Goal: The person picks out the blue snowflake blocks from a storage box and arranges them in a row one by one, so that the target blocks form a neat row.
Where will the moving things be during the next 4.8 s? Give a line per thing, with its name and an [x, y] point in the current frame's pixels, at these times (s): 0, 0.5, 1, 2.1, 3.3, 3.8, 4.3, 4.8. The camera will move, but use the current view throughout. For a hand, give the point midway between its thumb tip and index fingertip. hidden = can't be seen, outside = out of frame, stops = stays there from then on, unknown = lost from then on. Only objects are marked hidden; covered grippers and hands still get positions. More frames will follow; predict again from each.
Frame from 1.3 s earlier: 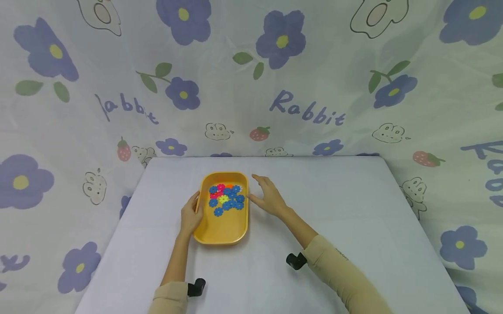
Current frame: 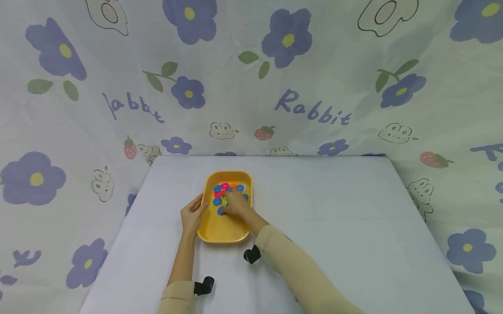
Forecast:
blue snowflake block: [221, 211] [221, 211] [221, 211] [223, 211] [218, 207] [218, 204] [234, 194] [262, 187]
right hand: [215, 205] [218, 204] [211, 209] [217, 214] [210, 205] [211, 206] [227, 196] [256, 189]

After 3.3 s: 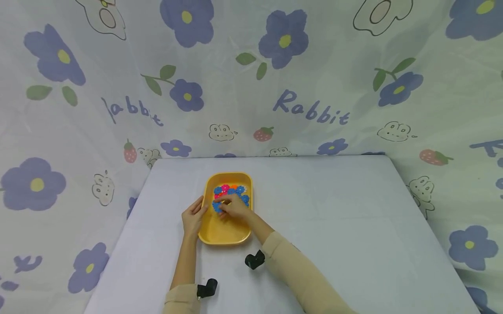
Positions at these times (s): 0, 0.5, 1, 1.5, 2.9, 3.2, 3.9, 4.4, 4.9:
blue snowflake block: [219, 208] [218, 206] [234, 195] [261, 188] [272, 192] stops
right hand: [210, 207] [212, 208] [227, 197] [256, 189] [266, 194] [265, 194] [266, 194] [261, 188] [232, 189]

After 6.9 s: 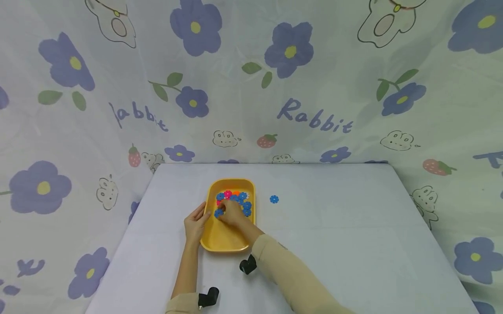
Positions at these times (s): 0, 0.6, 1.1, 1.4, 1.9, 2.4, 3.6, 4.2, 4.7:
blue snowflake block: [219, 213] [221, 207] [223, 210] [226, 208] [252, 193] [279, 191] [288, 200] [284, 200] [283, 200]
right hand: [212, 215] [213, 207] [213, 211] [216, 208] [240, 193] [269, 191] [283, 201] stops

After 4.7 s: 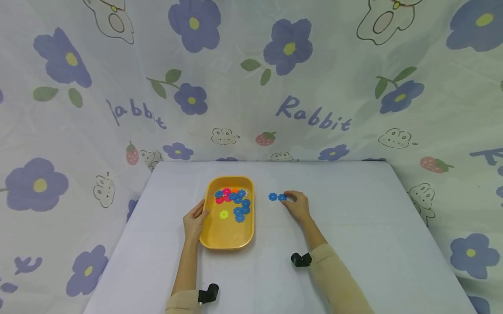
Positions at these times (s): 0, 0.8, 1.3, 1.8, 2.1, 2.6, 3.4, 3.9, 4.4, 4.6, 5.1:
blue snowflake block: [219, 194] [219, 194] [219, 194] [219, 194] [219, 194] [219, 194] [216, 193] [217, 199] [216, 207] [216, 210] [217, 204]
right hand: [279, 199] [279, 199] [280, 195] [241, 191] [220, 197] [212, 199] [214, 203] [211, 203] [209, 209] [208, 211] [208, 206]

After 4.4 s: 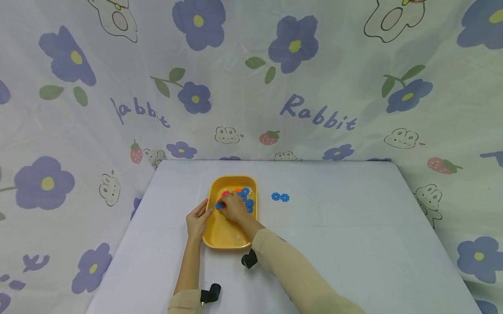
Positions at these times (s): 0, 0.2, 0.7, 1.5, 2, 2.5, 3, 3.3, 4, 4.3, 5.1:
blue snowflake block: [219, 206] [219, 209] [221, 203] [237, 196] [276, 196] [300, 197] [300, 200] [300, 200] [297, 198] stops
right hand: [212, 208] [211, 210] [212, 205] [230, 198] [270, 198] [295, 199] [295, 201] [296, 202] [292, 200] stops

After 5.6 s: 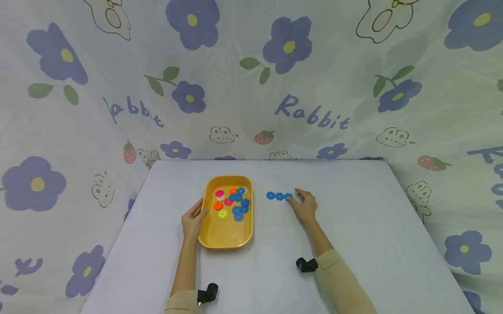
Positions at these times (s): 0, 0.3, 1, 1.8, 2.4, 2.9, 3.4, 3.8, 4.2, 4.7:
blue snowflake block: [233, 197] [233, 197] [233, 197] [225, 200] [221, 205] [217, 210] [214, 213] [213, 212] [212, 210] [214, 217]
right hand: [287, 195] [270, 191] [228, 192] [221, 200] [215, 207] [211, 211] [210, 215] [206, 211] [206, 212] [205, 219]

